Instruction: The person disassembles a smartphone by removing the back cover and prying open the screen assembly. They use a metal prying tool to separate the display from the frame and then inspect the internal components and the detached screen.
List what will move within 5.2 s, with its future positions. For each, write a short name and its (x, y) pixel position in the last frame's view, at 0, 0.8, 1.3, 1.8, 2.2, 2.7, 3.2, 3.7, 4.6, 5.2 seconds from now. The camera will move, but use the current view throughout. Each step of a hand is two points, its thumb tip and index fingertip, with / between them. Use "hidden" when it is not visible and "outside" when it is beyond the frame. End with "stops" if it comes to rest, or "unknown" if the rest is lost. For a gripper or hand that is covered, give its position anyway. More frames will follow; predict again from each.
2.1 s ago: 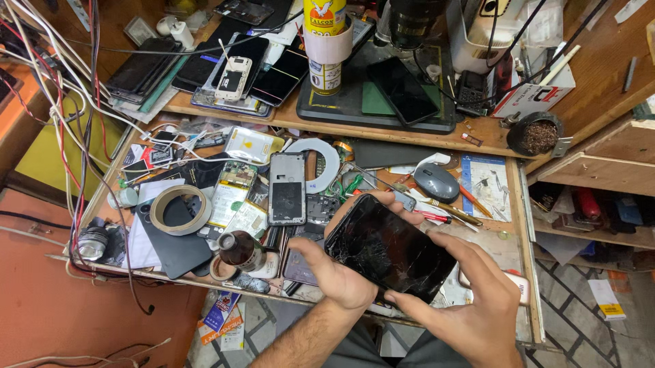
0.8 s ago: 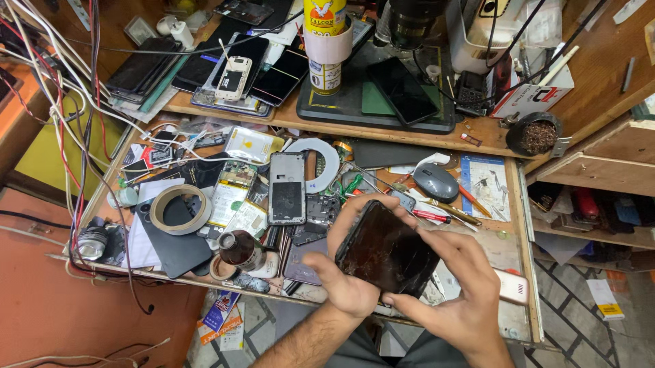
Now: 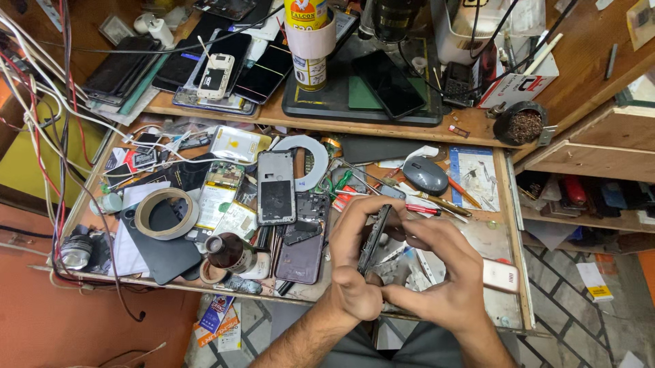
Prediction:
cracked smartphone display panel: (376, 240) (390, 241) (388, 235) (390, 247) (402, 248) (393, 255) (388, 245) (383, 247) (384, 249) (376, 259)
black smartphone frame with silver plate: (372, 240) (381, 240) (384, 235) (386, 247) (398, 248) (389, 255) (380, 247) (375, 248) (375, 251) (369, 260)
left hand: (337, 282)/(397, 203) (338, 259)/(400, 192) (400, 277)/(390, 190) (398, 285)/(392, 203) (404, 296)/(405, 213) (402, 286)/(400, 207) (390, 262)/(393, 196) (379, 272)/(386, 189) (379, 276)/(389, 188) (371, 285)/(379, 202)
right hand: (386, 282)/(407, 222) (391, 281)/(411, 215) (394, 295)/(403, 222) (431, 243)/(439, 217) (419, 260)/(415, 245) (412, 278)/(430, 227) (384, 318)/(416, 209) (394, 315)/(420, 209) (397, 313)/(424, 211) (514, 202)/(522, 195)

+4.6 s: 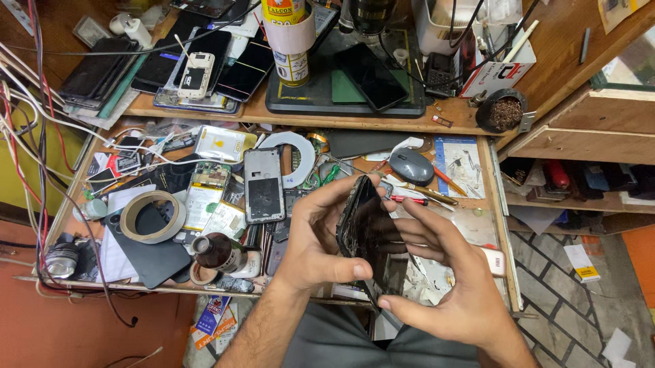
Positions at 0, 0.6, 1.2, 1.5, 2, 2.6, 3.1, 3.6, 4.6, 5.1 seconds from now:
cracked smartphone display panel: (369, 239) (362, 250) (356, 255) (360, 260) (340, 259) (338, 262) (340, 243) (346, 243) (344, 249) (341, 247)
black smartphone frame with silver plate: (361, 241) (355, 251) (349, 257) (353, 262) (332, 262) (330, 266) (333, 247) stops
metal prying tweezers: hidden (363, 178) (363, 178) (363, 178) (363, 178) (352, 174) (421, 144) (395, 189) (373, 214) (403, 180)
left hand: (365, 267)/(373, 178) (357, 276)/(364, 192) (346, 274)/(357, 198) (347, 273)/(362, 201) (318, 261)/(345, 197) (316, 262)/(351, 202) (321, 225)/(350, 190) (325, 220)/(357, 189) (320, 215)/(356, 190) (320, 217)/(360, 190)
right hand: (385, 302)/(408, 199) (497, 186)/(504, 179) (416, 252)/(419, 228) (382, 200)/(381, 187) (361, 197)/(368, 187) (349, 177)/(359, 172) (415, 145)/(439, 131) (370, 191)/(386, 174) (358, 197)/(352, 196) (404, 165)/(405, 165)

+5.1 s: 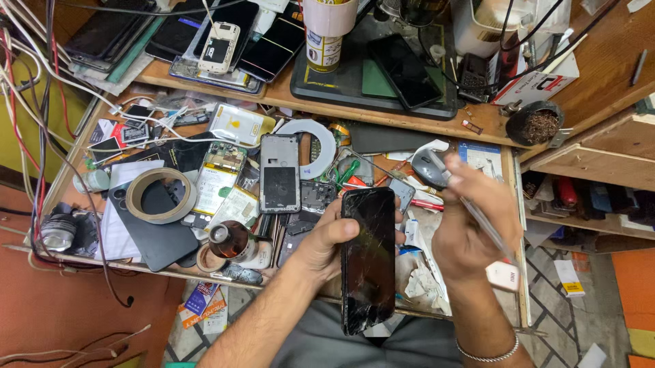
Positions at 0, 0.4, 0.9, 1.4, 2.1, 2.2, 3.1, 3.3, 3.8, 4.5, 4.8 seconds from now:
cracked smartphone display panel: (368, 260) (370, 252) (371, 247) (384, 258) (414, 251) (416, 251) (396, 234) (385, 234) (390, 232) (405, 241) (415, 228)
black smartphone frame with silver plate: (364, 260) (366, 253) (367, 248) (378, 259) (410, 253) (412, 252) (391, 234) (382, 233) (383, 231) (376, 234) (365, 223)
metal prying tweezers: (471, 206) (446, 246) (415, 278) (423, 279) hidden hidden (430, 261) (429, 258) (429, 254) (416, 252) hidden
left hand: (353, 226)/(391, 199) (361, 239)/(384, 193) (370, 278)/(374, 188) (388, 319)/(390, 212) (439, 306)/(397, 188) (441, 303)/(400, 189) (407, 260)/(388, 195) (396, 258)/(375, 191) (391, 267)/(369, 190) (381, 253)/(362, 177) (367, 223)/(325, 145)
right hand: (450, 182)/(451, 182) (417, 238)/(428, 220) (357, 309)/(389, 241) (374, 309)/(389, 241) (386, 293)/(382, 243) (387, 296)/(383, 243) (386, 300)/(393, 241) (384, 299)/(396, 231) (378, 297)/(400, 228) (396, 299)/(398, 221) (426, 279)/(400, 228)

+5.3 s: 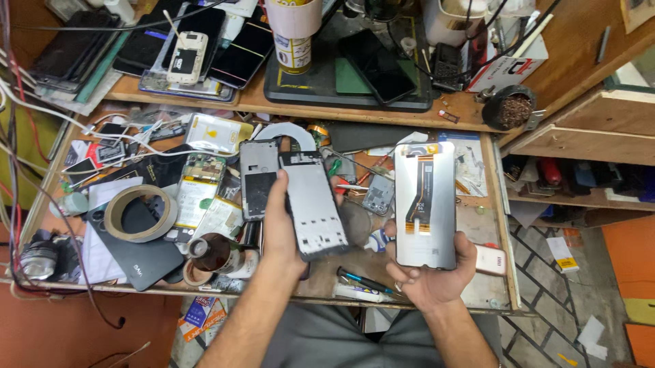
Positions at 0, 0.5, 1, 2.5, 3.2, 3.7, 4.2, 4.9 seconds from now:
cracked smartphone display panel: (425, 205) (427, 208) (426, 204) (377, 238) (390, 246) (390, 245) (412, 201) (404, 187)
black smartphone frame with silver plate: (313, 204) (297, 197) stops
left hand: (283, 172)/(321, 169) (295, 182)/(277, 155) (358, 200)/(345, 175) (349, 205)/(359, 219) (370, 216)/(362, 217) (374, 227)/(372, 206) (388, 243)/(382, 227) (398, 245)/(381, 216)
right hand: (467, 235)/(411, 214) (477, 231)/(415, 218) (479, 231)/(407, 218) (397, 254)/(396, 239) (410, 258)/(407, 245) (414, 255)/(412, 243) (437, 212)/(433, 200) (415, 237)/(416, 209)

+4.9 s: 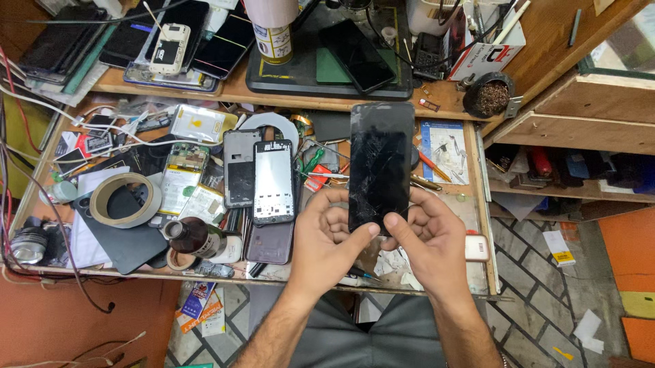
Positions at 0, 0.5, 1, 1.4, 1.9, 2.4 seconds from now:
cracked smartphone display panel: (380, 169) (383, 170) (360, 235) (375, 229) (374, 225) (380, 233)
left hand: (373, 226)/(358, 198) (368, 235)/(360, 194) (334, 180)/(375, 199) (372, 221)/(384, 208) (366, 219)/(377, 207) (370, 232)/(380, 219)
right hand: (389, 217)/(392, 191) (389, 221)/(389, 196) (414, 203)/(412, 198) (424, 193)/(418, 175) (435, 202)/(420, 198) (438, 208)/(432, 207)

